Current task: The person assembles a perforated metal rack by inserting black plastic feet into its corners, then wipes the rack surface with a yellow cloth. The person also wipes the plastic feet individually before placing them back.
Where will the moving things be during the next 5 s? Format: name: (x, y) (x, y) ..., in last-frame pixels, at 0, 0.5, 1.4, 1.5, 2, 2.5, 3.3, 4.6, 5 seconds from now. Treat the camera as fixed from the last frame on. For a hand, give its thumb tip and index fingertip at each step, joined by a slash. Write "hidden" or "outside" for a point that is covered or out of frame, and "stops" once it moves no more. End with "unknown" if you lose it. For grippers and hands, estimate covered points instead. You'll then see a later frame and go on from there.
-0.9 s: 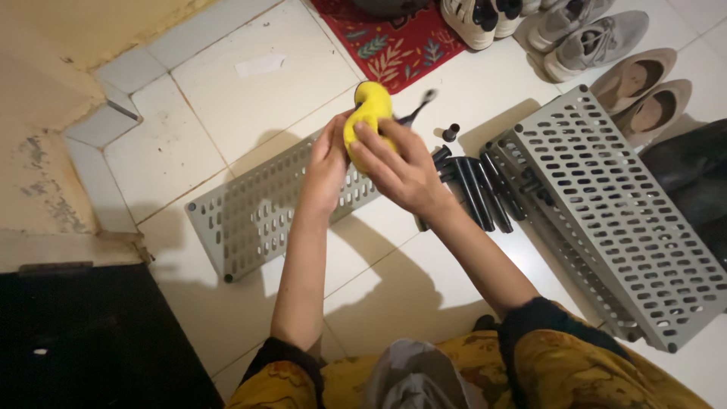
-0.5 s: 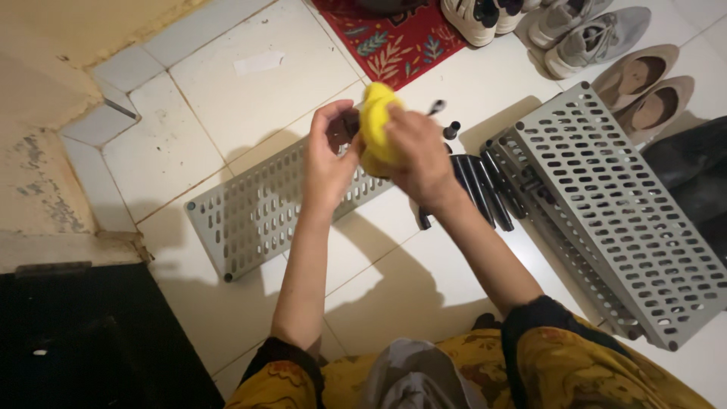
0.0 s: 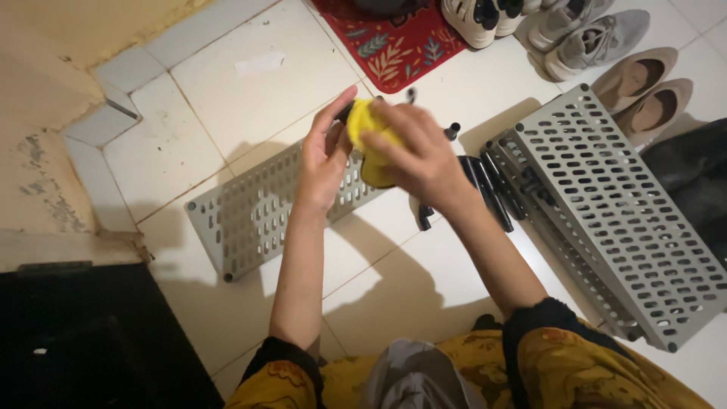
yellow cleaning cloth: (370, 136) (372, 139) (371, 134) (372, 122) (374, 132) (377, 121) (371, 158) (374, 140) (384, 130)
black plastic foot: (344, 116) (350, 116) (353, 107) (356, 106) (354, 111) (360, 108) (353, 121) (351, 127) (351, 130)
left hand: (358, 132)/(349, 90) (351, 123)/(355, 91) (334, 116)/(351, 111) (336, 117)/(355, 117) (338, 127)/(361, 120) (356, 137)/(360, 111) (355, 131)/(349, 113) (341, 122)/(352, 101) (331, 119)/(353, 101)
right hand: (382, 162)/(372, 134) (386, 159)/(374, 127) (379, 156)/(363, 133) (372, 156)/(358, 135) (375, 155)/(357, 135) (380, 147)/(368, 126) (376, 163)/(368, 138) (374, 164)/(366, 146) (384, 155)/(376, 139)

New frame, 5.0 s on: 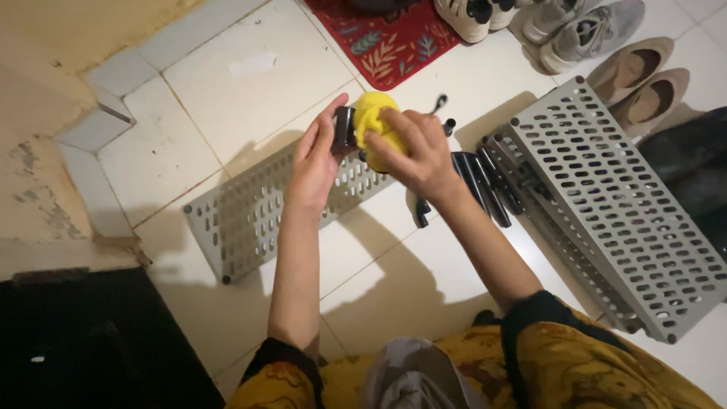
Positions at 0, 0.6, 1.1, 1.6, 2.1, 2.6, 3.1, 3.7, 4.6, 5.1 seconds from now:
yellow cleaning cloth: (376, 127) (365, 135) (446, 95) (448, 149) (429, 159) (409, 177) (379, 163) (401, 139) (366, 139) (365, 144)
black plastic foot: (343, 127) (341, 147) (340, 158) (341, 164) (343, 162) hidden hidden hidden hidden hidden
black plastic foot: (449, 127) (449, 127) hidden hidden hidden (368, 143) (366, 139) (364, 133) (343, 135) (340, 137)
left hand: (322, 117)/(344, 98) (357, 137)/(360, 116) (348, 163)/(339, 148) (345, 169)/(339, 155) (317, 158)/(309, 125) (375, 162)/(369, 129) (357, 159)/(360, 122) (368, 153)/(360, 121) (347, 134)/(348, 110) (347, 136)/(352, 111)
right hand: (377, 152)/(368, 137) (371, 149)/(357, 134) (464, 95)/(467, 64) (439, 110)/(458, 104) (433, 133)/(439, 131) (381, 150)/(380, 139) (373, 160)/(365, 131) (410, 126)/(396, 99) (372, 165)/(357, 136) (374, 172)/(365, 135)

